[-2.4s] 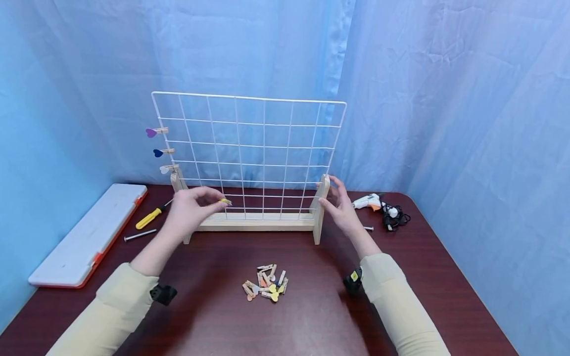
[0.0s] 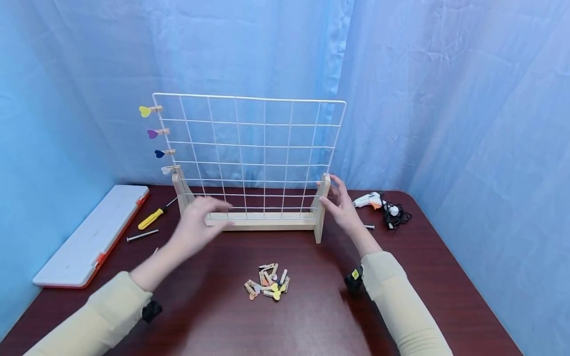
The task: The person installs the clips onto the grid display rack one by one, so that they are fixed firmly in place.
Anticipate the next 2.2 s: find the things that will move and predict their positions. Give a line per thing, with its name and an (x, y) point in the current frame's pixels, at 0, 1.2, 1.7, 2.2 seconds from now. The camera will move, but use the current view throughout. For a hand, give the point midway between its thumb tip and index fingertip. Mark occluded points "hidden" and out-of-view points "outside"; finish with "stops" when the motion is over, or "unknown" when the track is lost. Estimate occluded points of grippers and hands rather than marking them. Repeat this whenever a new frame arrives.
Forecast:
orange heart wooden clip: (250, 291) (252, 293) (240, 250) (200, 154)
left hand: (238, 215) (261, 293) (250, 244) (208, 151)

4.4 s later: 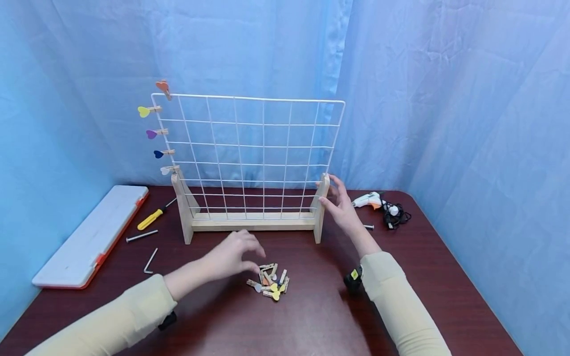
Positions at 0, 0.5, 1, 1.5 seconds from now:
gray heart wooden clip: (255, 286) (257, 286) (258, 273) (241, 182)
left hand: (268, 263) (266, 286) (266, 272) (250, 183)

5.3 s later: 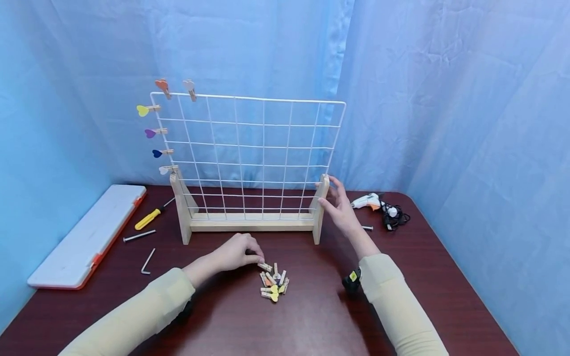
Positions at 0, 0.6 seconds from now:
pale pink heart wooden clip: (265, 266) (256, 218)
left hand: (269, 258) (261, 214)

